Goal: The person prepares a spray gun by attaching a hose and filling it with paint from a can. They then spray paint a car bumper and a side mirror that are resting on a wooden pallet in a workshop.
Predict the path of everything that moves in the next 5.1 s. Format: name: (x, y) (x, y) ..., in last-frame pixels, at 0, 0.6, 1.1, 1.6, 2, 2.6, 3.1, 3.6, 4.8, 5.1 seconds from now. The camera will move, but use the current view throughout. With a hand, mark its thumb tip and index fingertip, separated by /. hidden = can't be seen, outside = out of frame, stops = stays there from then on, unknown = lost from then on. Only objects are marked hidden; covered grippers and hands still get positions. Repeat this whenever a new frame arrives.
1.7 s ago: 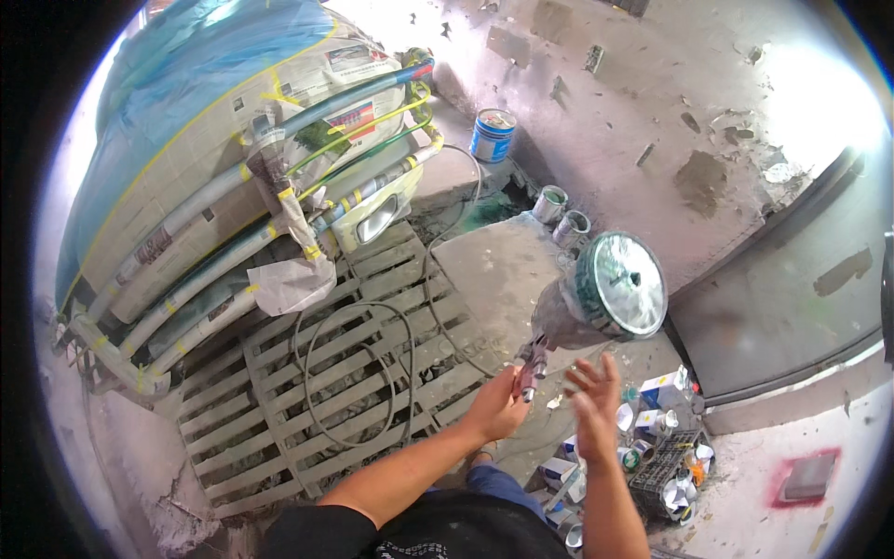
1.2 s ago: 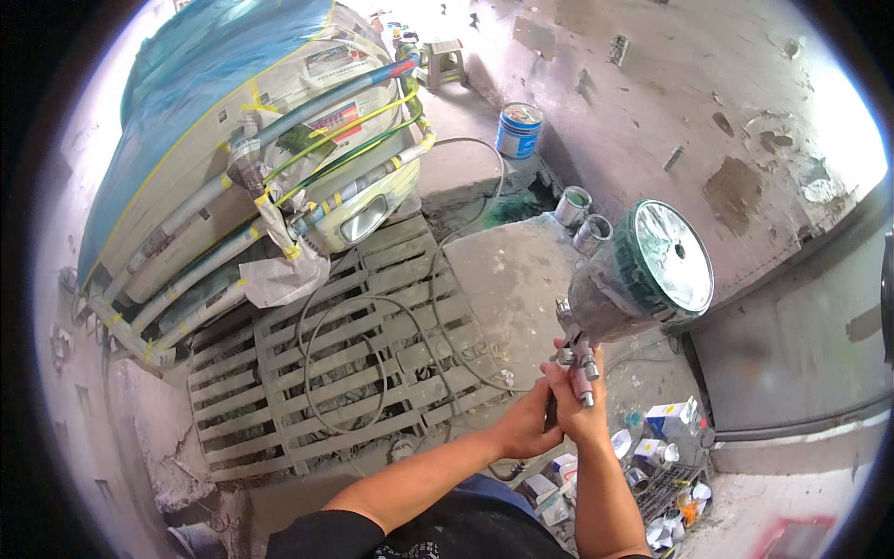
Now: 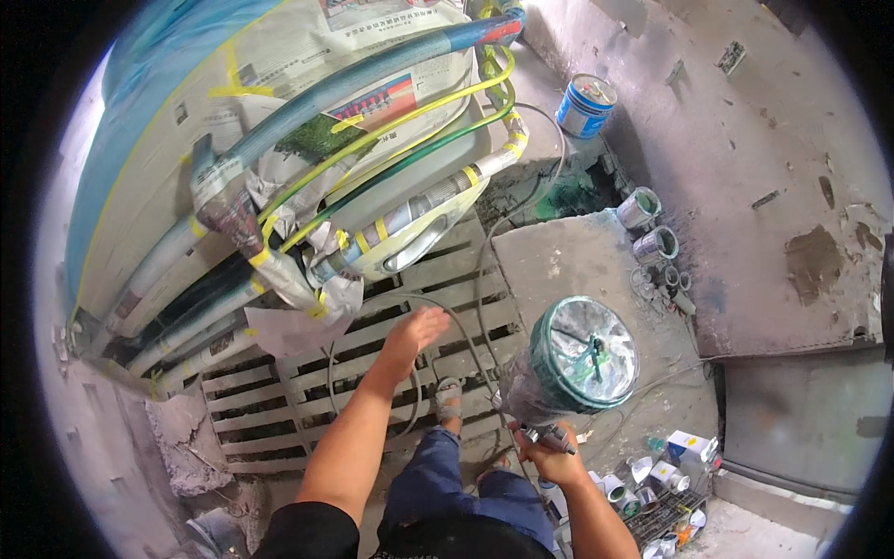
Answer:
spray gun with green-lidded paint cup: (567, 370) (487, 238) (466, 222) (499, 218) (477, 254) (460, 289) (536, 285) (544, 296) (546, 325) (555, 304)
left hand: (420, 307)/(438, 310) (381, 302)/(391, 269) (370, 309)/(381, 278) (366, 312)/(377, 278) (365, 316)/(372, 282) (374, 303)/(379, 272) (423, 250)/(428, 212) (462, 213)/(461, 173) (372, 182)/(334, 197) (390, 167)/(350, 181)
right hand: (518, 438)/(520, 436) (457, 310)/(461, 293) (432, 290)/(440, 274) (461, 272)/(467, 261) (438, 301)/(440, 295) (425, 334)/(425, 328) (475, 324)/(473, 319) (491, 333)/(490, 331) (503, 368)/(502, 374) (524, 359)/(519, 352)

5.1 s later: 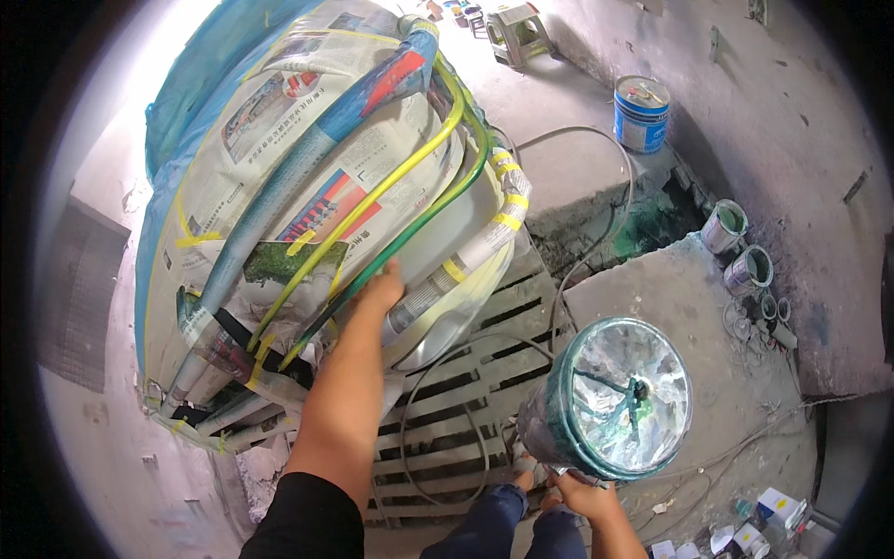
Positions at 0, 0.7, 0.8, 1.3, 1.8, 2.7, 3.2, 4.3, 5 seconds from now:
spray gun with green-lidded paint cup: (601, 407) (599, 356) (609, 364) (616, 363) (608, 317) (600, 261) (627, 289) (599, 317) (551, 421)
left hand: (398, 256)/(367, 272) (465, 236)/(435, 230) (471, 251)/(456, 230) (494, 243)/(478, 205) (474, 232)/(442, 207) (488, 196)/(474, 166) (502, 255)/(496, 219) (475, 297)/(478, 278) (424, 361)/(432, 339)
right hand: (551, 476)/(547, 466) (539, 421)/(540, 416) (549, 418)/(551, 413) (583, 417)/(584, 393) (632, 363)/(631, 326) (646, 271)/(631, 246) (660, 300)/(645, 276) (643, 340)/(632, 314) (606, 436)/(606, 400)

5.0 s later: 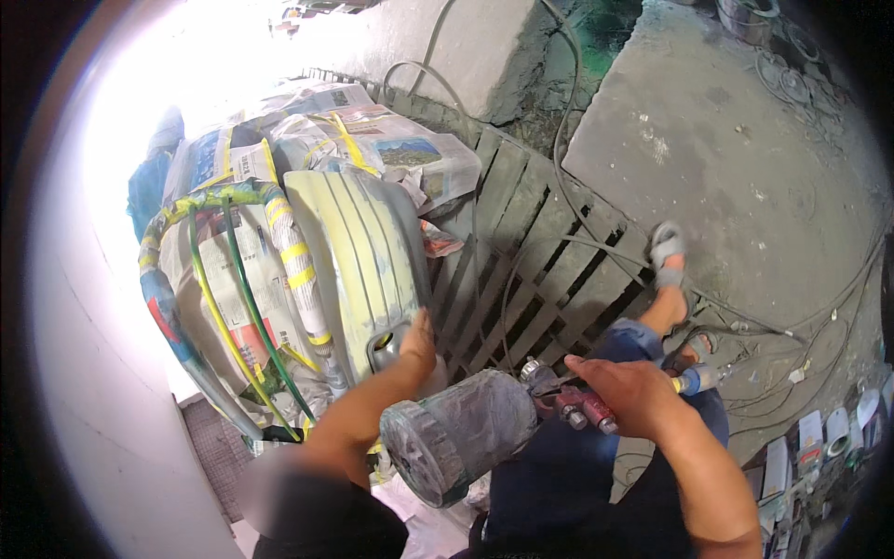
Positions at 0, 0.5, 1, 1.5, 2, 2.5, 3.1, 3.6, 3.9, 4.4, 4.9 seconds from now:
spray gun with green-lidded paint cup: (476, 426) (496, 430) (467, 457) (448, 481) (451, 500) (479, 509) (586, 454) (436, 370) (428, 370) (447, 381) (456, 389)
left hand: (430, 355)/(431, 327) (428, 306)/(432, 278) (427, 326)/(432, 297) (415, 376)/(421, 357) (401, 386)/(414, 365) (416, 375)/(378, 377) (392, 373)/(401, 364) (440, 349)/(420, 348) (416, 353)/(387, 376) (455, 335)/(422, 354) (441, 345)/(408, 368)
right hand: (599, 401)/(573, 357) (578, 422)/(570, 390) (543, 443)/(535, 415) (516, 466)/(509, 444) (517, 489)/(507, 467) (538, 505)/(531, 485) (554, 483)/(558, 469) (473, 428)/(475, 406) (475, 409)/(477, 394) (489, 417)/(495, 404) (496, 420)/(502, 410)

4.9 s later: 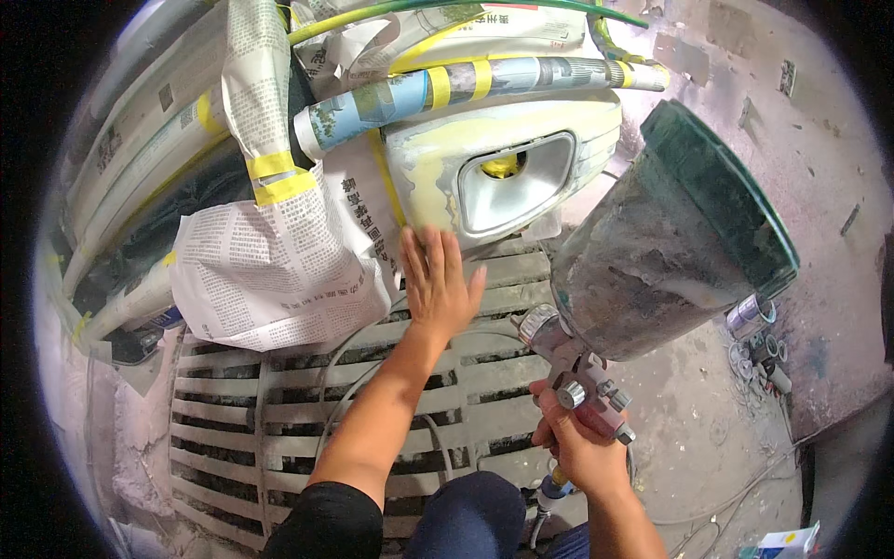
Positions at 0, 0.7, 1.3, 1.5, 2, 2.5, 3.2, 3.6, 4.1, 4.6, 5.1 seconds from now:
spray gun with green-lidded paint cup: (651, 266) (646, 247) (675, 266) (665, 266) (652, 288) (678, 295) (691, 334) (668, 363) (639, 401) (579, 413) (568, 408)
left hand: (480, 263)/(442, 222) (483, 211)/(406, 179) (469, 203)/(399, 170) (460, 264)/(411, 235) (430, 237)/(436, 224) (420, 237)/(431, 228) (463, 308)/(444, 262) (456, 324)/(452, 279) (509, 337)/(511, 344) (490, 394)/(494, 399) (479, 446)/(479, 448)
right hand: (540, 401)/(554, 393) (525, 402)/(536, 381) (544, 413)/(552, 394) (544, 412)/(550, 400) (551, 409)/(545, 406) (566, 416)/(565, 411) (594, 446)/(588, 438) (577, 461)/(579, 446) (564, 483)/(570, 471) (535, 483)/(545, 472) (534, 470)/(546, 466)

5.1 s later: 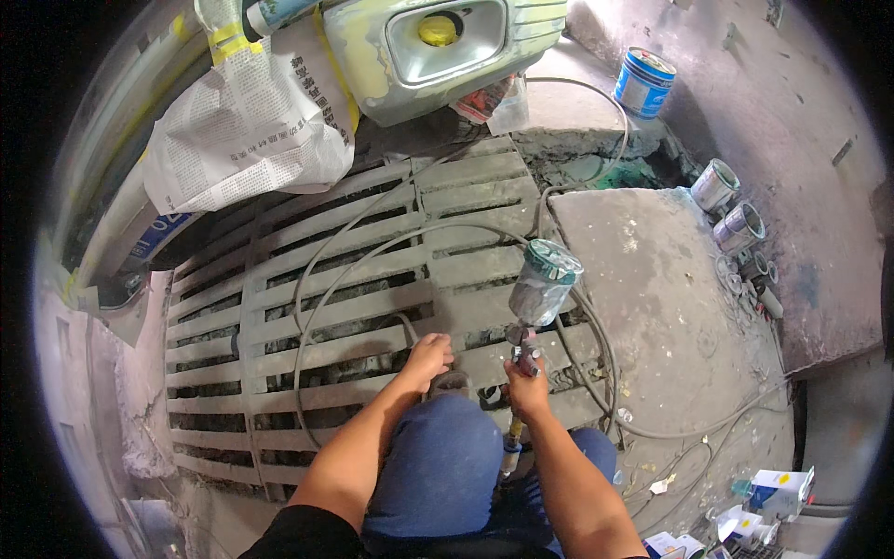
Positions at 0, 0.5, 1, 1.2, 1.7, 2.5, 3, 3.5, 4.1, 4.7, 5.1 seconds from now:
spray gun with green-lidded paint cup: (539, 295) (539, 293) (540, 295) (547, 291) (606, 250) (598, 148) (551, 138) (590, 140) (600, 123) (577, 132) (623, 135)
left hand: (446, 335)/(448, 340) (452, 342)/(453, 344) (453, 341)/(453, 342) (446, 313)/(451, 315) (424, 208)/(458, 213) (454, 421)/(446, 383) (463, 414)/(456, 381) (463, 415)/(456, 378) (460, 412)/(453, 379) (457, 410)/(449, 376) (453, 408)/(445, 374)
right hand: (507, 363)/(520, 360) (506, 363)/(520, 362) (504, 365)/(517, 361) (508, 363)/(510, 367) (524, 337)/(512, 339) (505, 236)/(495, 239) (464, 251)/(473, 236) (491, 242)/(504, 236) (503, 229)/(517, 215) (482, 223)/(478, 229) (532, 207)/(522, 214)

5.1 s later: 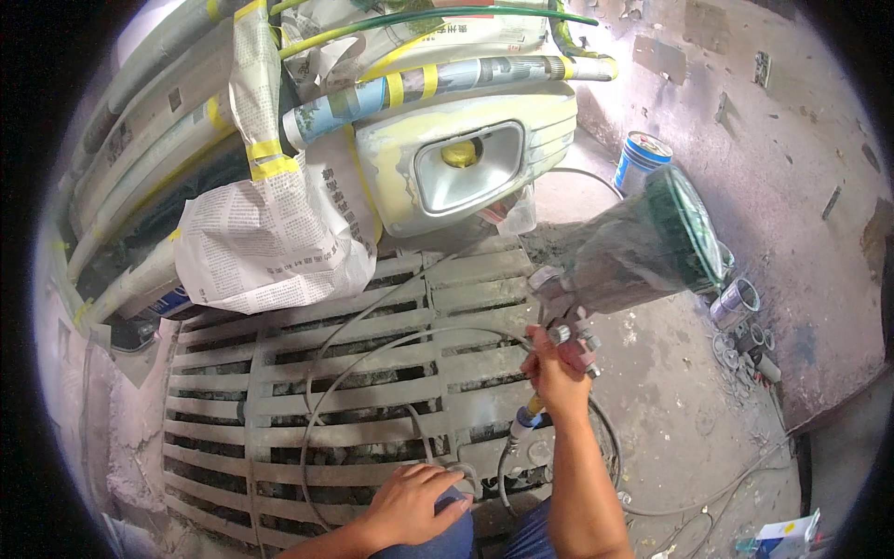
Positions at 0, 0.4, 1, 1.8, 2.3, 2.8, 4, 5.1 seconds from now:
spray gun with green-lidded paint cup: (623, 260) (661, 266) (552, 351) (463, 457) (450, 479) (394, 390) (364, 442) (369, 449)
left hand: (466, 504)/(458, 474) (467, 502)/(463, 475) outside outside outside outside outside outside
right hand: (539, 333)/(530, 335) (571, 329)/(563, 332) (456, 412)/(462, 409) (432, 446)/(446, 434) (405, 448)/(410, 429) (382, 418)/(397, 403) (349, 423)/(357, 409) (341, 428)/(348, 422)

